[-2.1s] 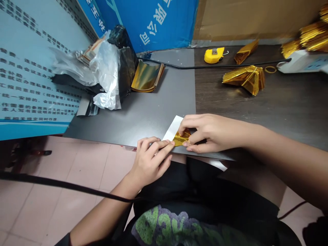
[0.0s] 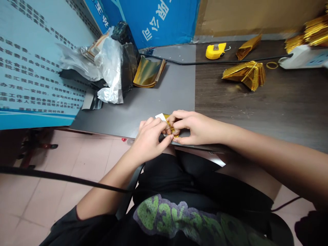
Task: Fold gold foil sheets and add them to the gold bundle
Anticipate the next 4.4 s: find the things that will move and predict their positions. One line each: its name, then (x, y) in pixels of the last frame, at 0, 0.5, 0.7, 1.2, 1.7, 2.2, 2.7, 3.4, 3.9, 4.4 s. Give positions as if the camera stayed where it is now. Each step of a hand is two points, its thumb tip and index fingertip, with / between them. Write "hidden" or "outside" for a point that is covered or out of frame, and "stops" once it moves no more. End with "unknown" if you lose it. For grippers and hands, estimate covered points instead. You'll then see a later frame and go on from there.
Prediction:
gold foil sheet with white backing: (167, 125) (166, 127) (166, 127) (167, 127) (172, 125) (179, 127) (181, 122) stops
left hand: (170, 135)/(167, 135) (161, 131)/(158, 130) (153, 128)/(157, 124) (159, 133)/(166, 122) (166, 145)/(167, 129) (174, 132)/(180, 127) (178, 131)/(183, 117) (178, 130)/(180, 117) (178, 130)/(180, 117) (179, 130)/(186, 113)
right hand: (174, 138)/(178, 139) (173, 139)/(179, 137) (171, 138)/(178, 138) (170, 140)/(172, 140) (183, 133)/(182, 133) (186, 119)/(184, 120) (187, 110)/(188, 108) (188, 110)/(192, 114) (188, 111)/(194, 116) (186, 126)/(188, 112)

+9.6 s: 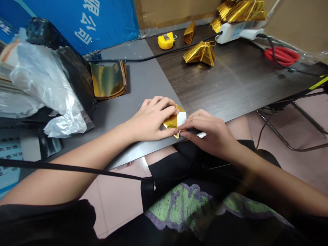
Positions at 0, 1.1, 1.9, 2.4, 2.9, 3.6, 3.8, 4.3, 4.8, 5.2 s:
right hand: (181, 133)/(179, 132) (180, 134)/(182, 134) (185, 136)/(183, 140) (181, 134)/(181, 133) (183, 133)/(181, 137) (183, 133)/(183, 134) (181, 133)/(183, 133) (184, 139)/(179, 136) (185, 141)/(180, 134) (187, 142)/(180, 136)

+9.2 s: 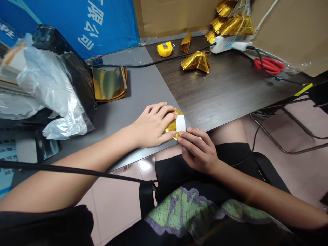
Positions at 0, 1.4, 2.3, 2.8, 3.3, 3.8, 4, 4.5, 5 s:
gold foil sheet with white backing: (175, 124) (176, 121) (178, 121) (182, 124) (185, 128) (190, 131) (190, 131) (189, 130) (186, 129)
left hand: (176, 133)/(176, 118) (173, 129)/(183, 106) (179, 141)/(175, 129) (179, 145)/(174, 134) (178, 144)/(176, 137) (178, 143)/(179, 142) (178, 143)/(180, 141) (178, 141)/(176, 139) (176, 137)/(169, 140)
right hand: (185, 146)/(177, 139) (188, 144)/(174, 133) (193, 141)/(180, 127) (201, 131)/(192, 128) (204, 136)/(196, 133) (208, 134)/(205, 136) (207, 134)/(204, 136) (206, 131)/(203, 135) (200, 126)/(202, 127)

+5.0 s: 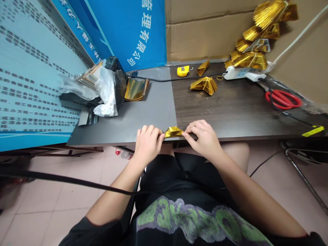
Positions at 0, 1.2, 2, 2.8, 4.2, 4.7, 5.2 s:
left hand: (163, 135)/(159, 137) (168, 131)/(161, 135) (167, 131)/(161, 137) (167, 131)/(160, 137) (165, 145)/(167, 132) (164, 143)/(166, 132) (161, 138)/(167, 136)
right hand: (183, 133)/(185, 135) (181, 130)/(186, 133) (182, 130)/(187, 133) (170, 145)/(172, 129) (175, 145)/(174, 129) (184, 144)/(183, 130) (188, 137)/(178, 135)

